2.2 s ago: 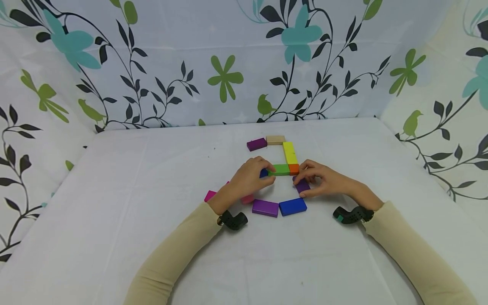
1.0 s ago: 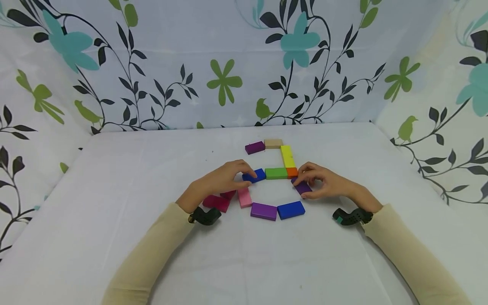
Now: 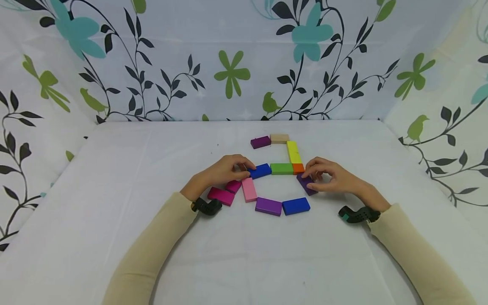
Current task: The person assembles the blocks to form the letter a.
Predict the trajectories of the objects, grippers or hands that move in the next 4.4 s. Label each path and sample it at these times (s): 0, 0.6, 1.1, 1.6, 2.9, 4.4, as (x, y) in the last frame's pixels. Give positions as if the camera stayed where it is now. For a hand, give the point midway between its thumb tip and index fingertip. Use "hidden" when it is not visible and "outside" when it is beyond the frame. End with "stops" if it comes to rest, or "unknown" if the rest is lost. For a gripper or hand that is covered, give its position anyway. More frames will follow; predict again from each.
right hand: (303, 183) (293, 186) (278, 181) (265, 182) (237, 188) (230, 192)

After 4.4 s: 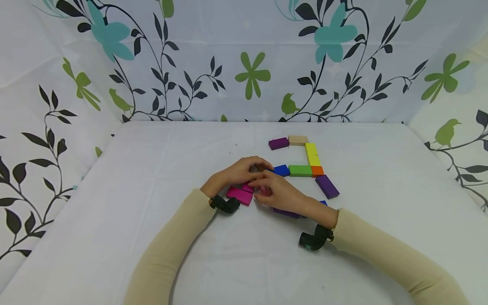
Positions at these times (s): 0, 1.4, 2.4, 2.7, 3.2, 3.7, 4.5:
small magenta block: (248, 188) (251, 192) (257, 197) (259, 200) (263, 199) (270, 198) (283, 200)
right hand: (248, 192) (246, 194) (250, 201) (251, 203) (256, 201) (263, 200) (276, 200)

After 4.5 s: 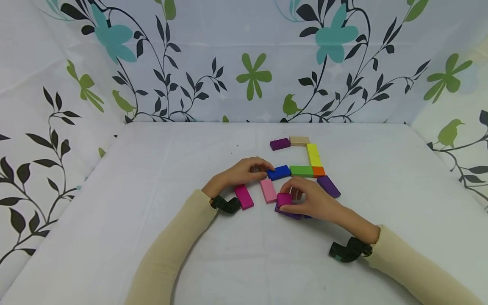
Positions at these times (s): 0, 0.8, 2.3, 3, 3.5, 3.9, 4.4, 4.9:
small magenta block: (284, 200) (296, 200) (328, 199) (337, 202) stops
right hand: (277, 201) (290, 201) (320, 201) (329, 203) stops

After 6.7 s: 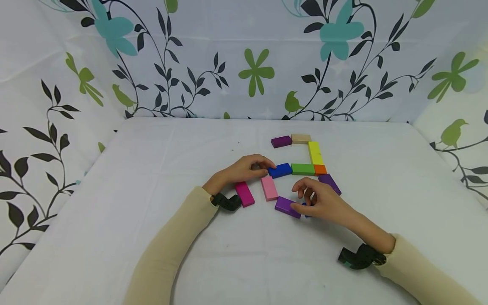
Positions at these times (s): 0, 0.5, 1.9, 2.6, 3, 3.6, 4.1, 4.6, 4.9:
long magenta block: (244, 194) (244, 194) (244, 194) (245, 196) (247, 199) (247, 199) (249, 202) (250, 201) (253, 202)
right hand: (290, 199) (277, 199) (245, 197) (244, 200) (242, 202) (239, 200) (241, 204) (243, 203) (245, 203)

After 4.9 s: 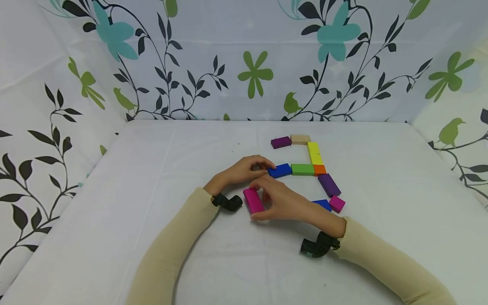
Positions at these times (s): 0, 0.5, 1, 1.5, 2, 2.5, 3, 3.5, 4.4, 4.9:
long magenta block: (253, 202) (263, 201) (276, 204) (293, 200) (307, 199) (322, 199) (331, 206) (341, 211) (357, 225) (359, 220)
right hand: (246, 202) (256, 202) (269, 205) (286, 201) (300, 200) (314, 199) (325, 207) (334, 212) (349, 225) (349, 218)

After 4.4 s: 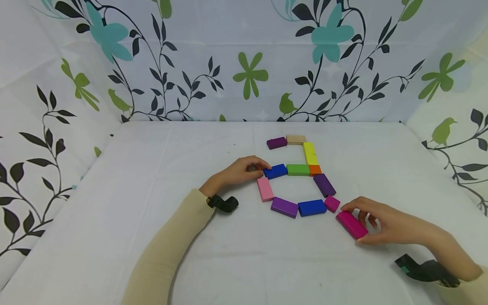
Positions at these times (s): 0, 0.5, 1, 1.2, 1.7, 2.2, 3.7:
long magenta block: (352, 225) (354, 219) (352, 215) (351, 215) (350, 214) (351, 215) hidden
right hand: (344, 225) (344, 218) (343, 216) stops

